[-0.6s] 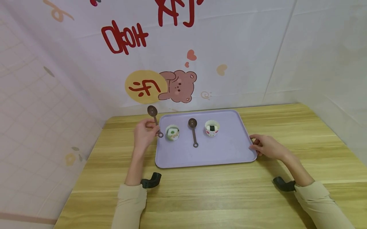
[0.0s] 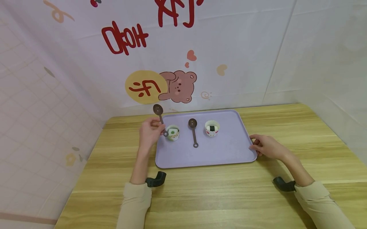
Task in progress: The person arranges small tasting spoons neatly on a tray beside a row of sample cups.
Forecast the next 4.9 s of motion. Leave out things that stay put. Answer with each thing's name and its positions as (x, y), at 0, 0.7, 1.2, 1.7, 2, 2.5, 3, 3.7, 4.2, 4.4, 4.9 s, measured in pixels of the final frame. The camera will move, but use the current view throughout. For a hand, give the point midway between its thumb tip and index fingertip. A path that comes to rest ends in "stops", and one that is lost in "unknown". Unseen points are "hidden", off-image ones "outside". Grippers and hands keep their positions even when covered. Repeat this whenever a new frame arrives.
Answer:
brown plastic spoon: (161, 118) (170, 119) (175, 118) (180, 117) (184, 117) (190, 117) (194, 117) (201, 117) (206, 117) (208, 116) (214, 115)
left hand: (163, 124) (171, 123) (176, 122) (181, 122) (186, 121) (192, 121) (196, 121) (203, 121) (208, 121) (211, 121) (216, 120)

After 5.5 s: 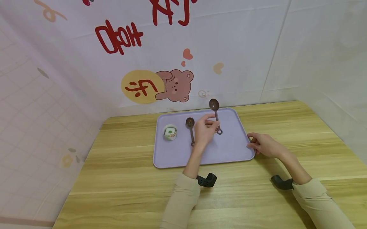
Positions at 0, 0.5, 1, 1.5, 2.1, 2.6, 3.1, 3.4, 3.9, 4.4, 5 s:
brown plastic spoon: (216, 115) (221, 117) (224, 117) (226, 118) (227, 121) (228, 122) (228, 124) stops
left hand: (219, 119) (224, 120) (226, 121) (228, 122) (230, 123) (231, 124) (231, 126) (232, 128) stops

